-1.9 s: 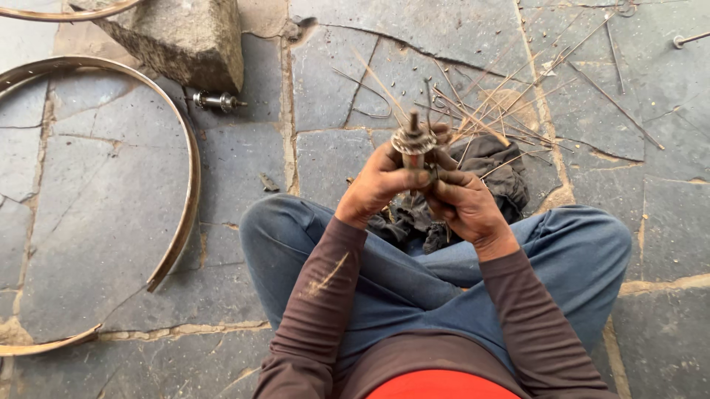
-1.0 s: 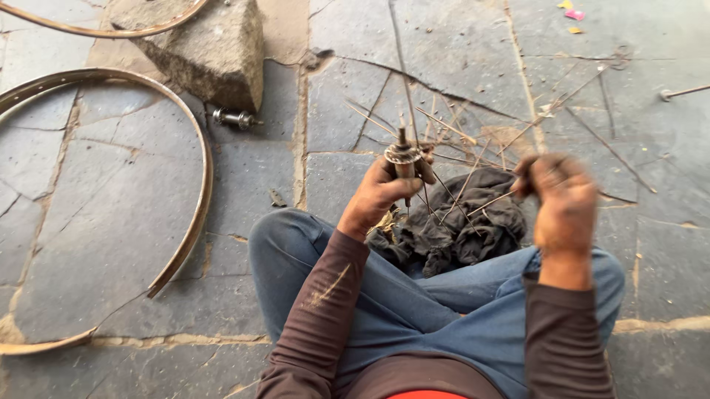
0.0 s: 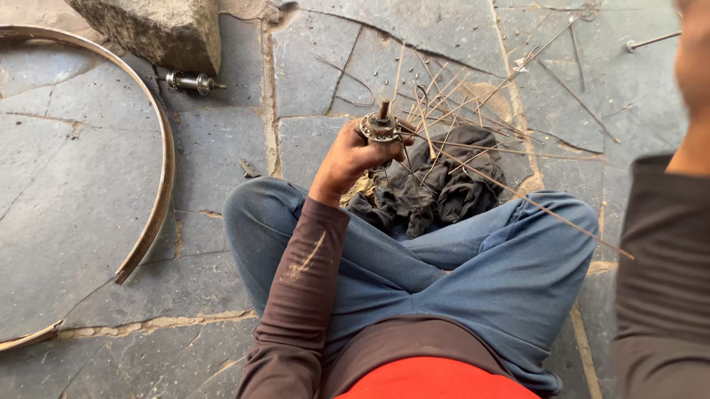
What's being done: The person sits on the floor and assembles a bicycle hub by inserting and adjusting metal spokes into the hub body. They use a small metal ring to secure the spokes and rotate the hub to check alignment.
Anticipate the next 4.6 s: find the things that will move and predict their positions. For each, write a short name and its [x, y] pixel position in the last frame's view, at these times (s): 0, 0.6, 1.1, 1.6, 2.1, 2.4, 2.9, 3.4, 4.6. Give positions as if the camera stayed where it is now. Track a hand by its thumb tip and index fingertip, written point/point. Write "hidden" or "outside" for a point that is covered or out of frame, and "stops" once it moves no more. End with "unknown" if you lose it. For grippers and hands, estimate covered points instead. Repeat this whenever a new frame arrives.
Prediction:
bicycle hub with spokes: [379, 132] [384, 140] [385, 134] [375, 127] [386, 133] [376, 130] [385, 132] [364, 126] [399, 151]
dark metal spoke: hidden hidden [409, 166] [409, 167] [410, 168] [407, 160] [408, 165] [408, 171] [413, 70]
left hand: [398, 148]/[409, 134] [397, 163]/[403, 136] [405, 156]/[407, 122] [389, 145]/[401, 120] [402, 156]/[416, 131] [393, 150]/[409, 114] [406, 154]/[418, 120] [389, 140]/[399, 115] [421, 173]/[425, 149]
right hand: outside [604, 156]/[576, 160] [414, 190]/[413, 174] [426, 183]/[416, 180] [412, 185]/[401, 184] [425, 180]/[415, 181] [420, 179]/[412, 178] [425, 199]/[412, 195] [572, 109]/[557, 115]

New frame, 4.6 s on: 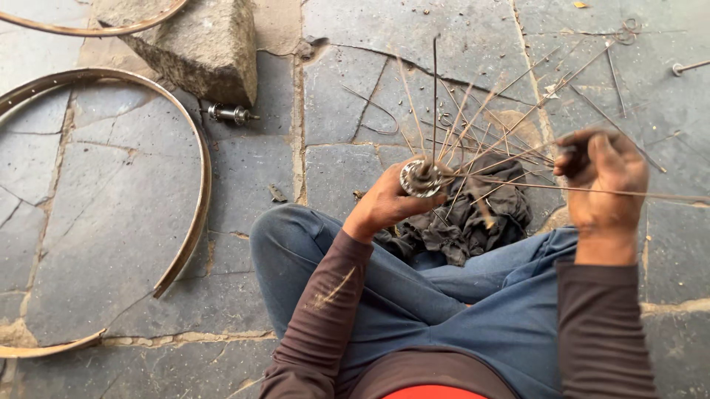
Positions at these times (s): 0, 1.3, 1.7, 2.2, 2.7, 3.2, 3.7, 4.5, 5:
bicycle hub with spokes: [420, 180] [398, 174] [388, 168] [376, 156] [411, 133] [415, 133] [405, 154] [408, 144] [415, 147]
left hand: [442, 202]/[447, 177] [426, 196]/[425, 163] [417, 184]/[417, 147] [417, 163]/[413, 124] [444, 153]/[440, 125] [446, 146]/[443, 114] [430, 163]/[426, 143] [409, 143]/[413, 132] [421, 149]/[422, 140]

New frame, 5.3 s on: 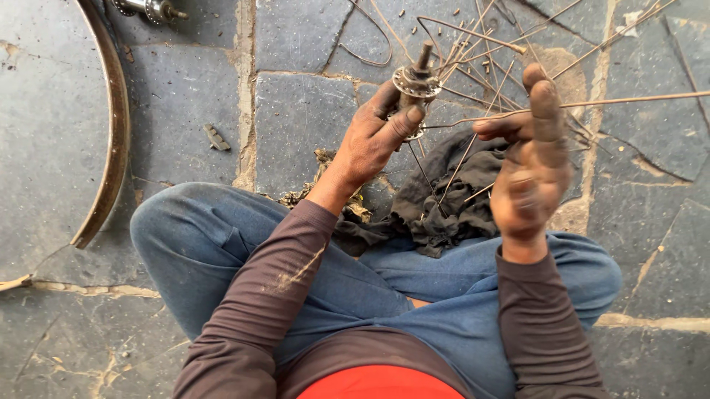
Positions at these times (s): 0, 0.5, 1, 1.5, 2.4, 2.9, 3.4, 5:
bicycle hub with spokes: [414, 99] [426, 108] [405, 99] [376, 71] [347, 74] [386, 101] [405, 99] [461, 171]
left hand: [421, 113]/[422, 78] [429, 119]/[432, 87] [410, 104]/[416, 75] [372, 72]/[378, 36] [342, 74]/[364, 42] [388, 106]/[413, 73] [412, 121]/[428, 78] [437, 203]/[480, 169]
right hand: [522, 168]/[539, 87] [487, 129]/[477, 122] [427, 130]/[430, 128] [444, 151]/[449, 142] [465, 118]/[467, 110] [465, 124]/[449, 112] [464, 139]/[446, 126] outside

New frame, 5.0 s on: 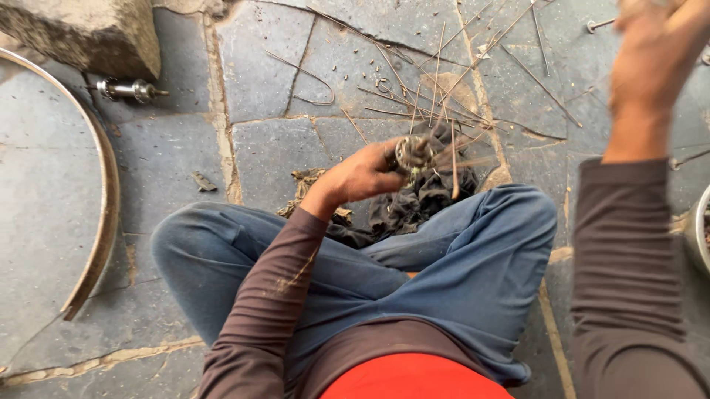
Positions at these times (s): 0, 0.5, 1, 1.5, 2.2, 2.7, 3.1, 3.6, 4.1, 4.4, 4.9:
bicycle hub with spokes: [413, 155] [401, 178] [401, 158] [335, 111] [324, 110] [319, 106] [320, 103] [344, 115] [377, 128] [381, 128] [403, 156]
bent metal spoke: hidden hidden hidden hidden [382, 148] [354, 172] [349, 165] [361, 165] [389, 135] [411, 113] [460, 60]
left hand: [403, 185]/[426, 151] [406, 203]/[421, 176] [402, 180]/[409, 154] [342, 117]/[346, 102] [339, 113]/[340, 86] [340, 115]/[307, 91] [339, 119]/[314, 91] [357, 128]/[351, 99] [374, 148]/[364, 95] [378, 155]/[375, 95] [385, 179]/[403, 116]
right hand: [647, 4]/outside [462, 181]/[470, 154] [450, 208]/[464, 178] [393, 198]/[397, 184] [423, 183]/[422, 175] [375, 200]/[366, 202] [365, 186]/[356, 186] [369, 174]/[359, 175] [365, 186]/[359, 189] [491, 188]/[467, 182] [434, 77]/[435, 86]

